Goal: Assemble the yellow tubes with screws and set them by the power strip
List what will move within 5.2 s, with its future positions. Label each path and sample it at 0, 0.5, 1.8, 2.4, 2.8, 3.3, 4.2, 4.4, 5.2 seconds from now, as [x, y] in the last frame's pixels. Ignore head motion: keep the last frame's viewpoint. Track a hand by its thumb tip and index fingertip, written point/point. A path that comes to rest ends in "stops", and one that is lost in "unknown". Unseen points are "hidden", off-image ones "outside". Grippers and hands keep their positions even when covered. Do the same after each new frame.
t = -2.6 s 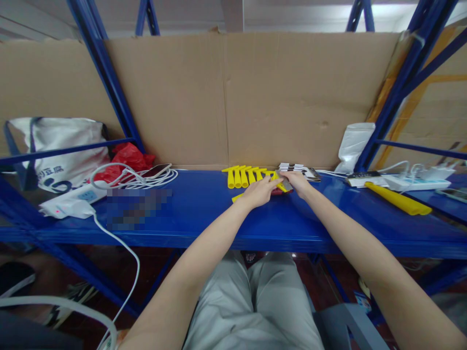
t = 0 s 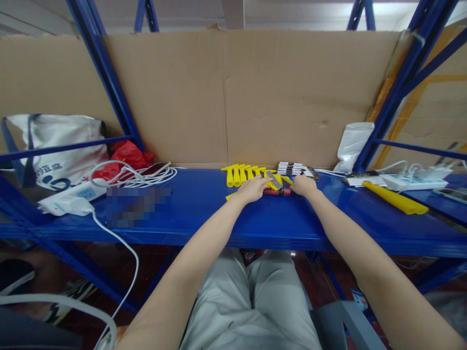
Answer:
metal scraper blade: [274, 180] [273, 180] [285, 192] [290, 199] [290, 199] [291, 199] [278, 185] [277, 184] [277, 180]
yellow plastic cover plate: [289, 181] [292, 175] [277, 183] [284, 174] [300, 189] stops
right hand: [291, 185]/[293, 183] [300, 166]/[299, 169] [271, 175]/[283, 179] [283, 169]/[288, 173] [295, 186]/[298, 185] [284, 198]/[296, 199] [273, 181]/[282, 184] [273, 179]/[280, 183] [276, 176]/[279, 179]

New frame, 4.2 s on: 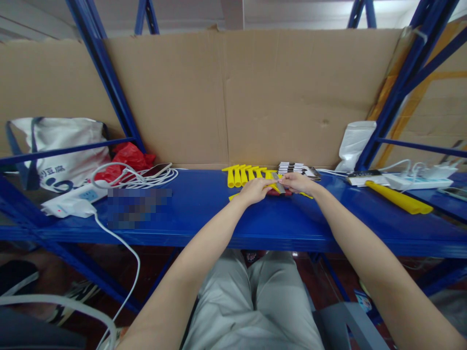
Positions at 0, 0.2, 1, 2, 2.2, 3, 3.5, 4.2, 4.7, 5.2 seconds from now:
metal scraper blade: [279, 185] [279, 184] [278, 180] [276, 177] [276, 176] [282, 185] [283, 184] [272, 174] stops
left hand: [271, 187]/[277, 181] [270, 186]/[277, 181] [269, 185]/[277, 179] [266, 184]/[277, 179] [266, 184]/[276, 180] [271, 188]/[280, 183] [273, 187]/[281, 179] [266, 183]/[273, 174] stops
right hand: [275, 181]/[283, 184] [275, 180]/[281, 183] [277, 176]/[281, 179] [274, 180]/[281, 183] [273, 182]/[281, 184] [276, 177]/[281, 180] [277, 174]/[282, 177] [273, 179]/[279, 181] [292, 175]/[294, 180] [299, 190]/[301, 189]

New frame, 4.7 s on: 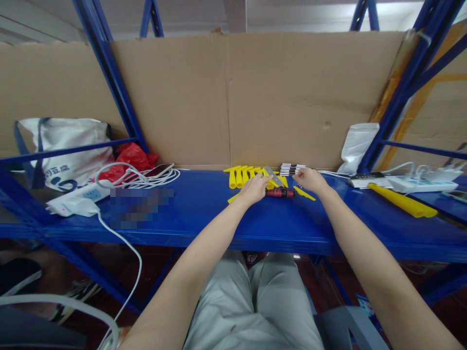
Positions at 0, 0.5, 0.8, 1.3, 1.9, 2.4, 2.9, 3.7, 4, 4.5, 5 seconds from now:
metal scraper blade: [273, 176] [275, 178] [275, 179] [276, 180] [278, 185] hidden hidden hidden hidden hidden hidden
yellow plastic cover plate: [304, 193] [304, 193] [304, 193] [304, 192] [289, 175] [284, 179] [285, 178] [280, 182] stops
left hand: [266, 184]/[272, 176] [267, 184]/[273, 176] [267, 185]/[273, 177] [268, 186]/[275, 178] [270, 189]/[276, 182] [272, 190]/[278, 183] [272, 189]/[278, 182] [272, 188]/[277, 185] [271, 188]/[276, 185] [270, 188]/[274, 177] [271, 188]/[277, 182]
right hand: [295, 176]/[296, 181] [302, 192]/[303, 191] [297, 191]/[306, 195] [295, 195]/[307, 193] [287, 173]/[294, 177] [279, 176]/[286, 179] [281, 175]/[288, 178] [281, 180]/[282, 178] [279, 180]/[279, 176] stops

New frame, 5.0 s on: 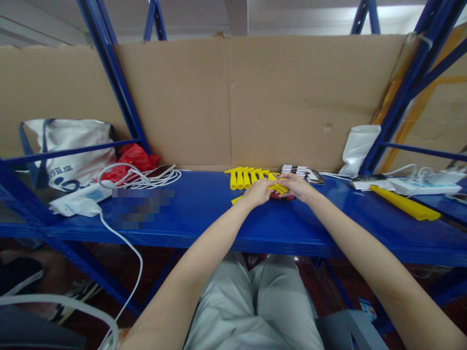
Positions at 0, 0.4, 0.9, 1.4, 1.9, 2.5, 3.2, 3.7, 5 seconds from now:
right hand: [277, 183]/[278, 176] [278, 182]/[277, 178] [281, 180]/[281, 178] [281, 178]/[280, 178] [278, 183]/[278, 182] [282, 184]/[284, 183] [284, 189]/[285, 185] [283, 186]/[281, 184] [276, 182]/[280, 183]

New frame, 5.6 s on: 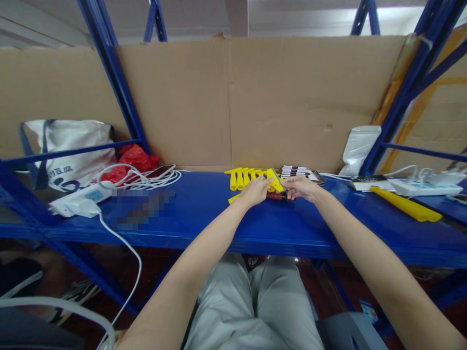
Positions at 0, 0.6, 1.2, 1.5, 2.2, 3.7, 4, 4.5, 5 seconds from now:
yellow plastic cover plate: [275, 181] [275, 182] [275, 183] [276, 183] [278, 185] [278, 187] [283, 190] stops
left hand: [267, 186]/[273, 180] [268, 188]/[273, 181] [268, 188]/[272, 181] [269, 188]/[275, 181] [271, 189]/[276, 184] [272, 191]/[277, 188] [276, 194]/[282, 191] stops
right hand: [277, 183]/[280, 185] [278, 186]/[280, 187] [278, 185]/[279, 187] [280, 183]/[281, 186] [308, 188]/[302, 186] unknown

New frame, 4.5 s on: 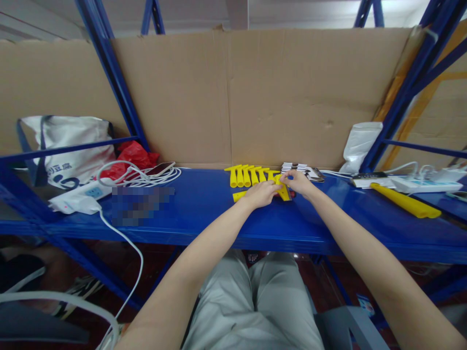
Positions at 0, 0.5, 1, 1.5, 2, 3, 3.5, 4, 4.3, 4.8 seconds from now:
yellow tube scraper handle: [259, 193] [260, 193] [257, 192] [257, 190] [256, 192] [255, 191] [254, 191] [255, 191] [254, 189] [252, 183]
yellow plastic cover plate: [282, 189] [282, 188] [280, 185] [279, 183] [277, 181] [276, 181] [276, 180] [276, 180] [275, 177] [256, 160]
small metal screw: hidden hidden hidden hidden hidden hidden hidden hidden [306, 191] [291, 179]
left hand: [276, 192]/[282, 189] [276, 191]/[282, 188] [272, 187]/[277, 183] [272, 187]/[274, 176] [267, 187]/[274, 175] [266, 188]/[274, 176] [266, 188]/[274, 177] [266, 188]/[274, 176] [266, 185]/[274, 172] [261, 171]/[258, 170]
right hand: [281, 179]/[281, 181] [281, 178]/[281, 174] [277, 181]/[279, 185] [275, 181]/[279, 185] [273, 179]/[276, 183] [308, 180]/[305, 179] [308, 189]/[302, 187] [305, 191]/[304, 191] [304, 190]/[306, 189] [287, 179]/[293, 181]

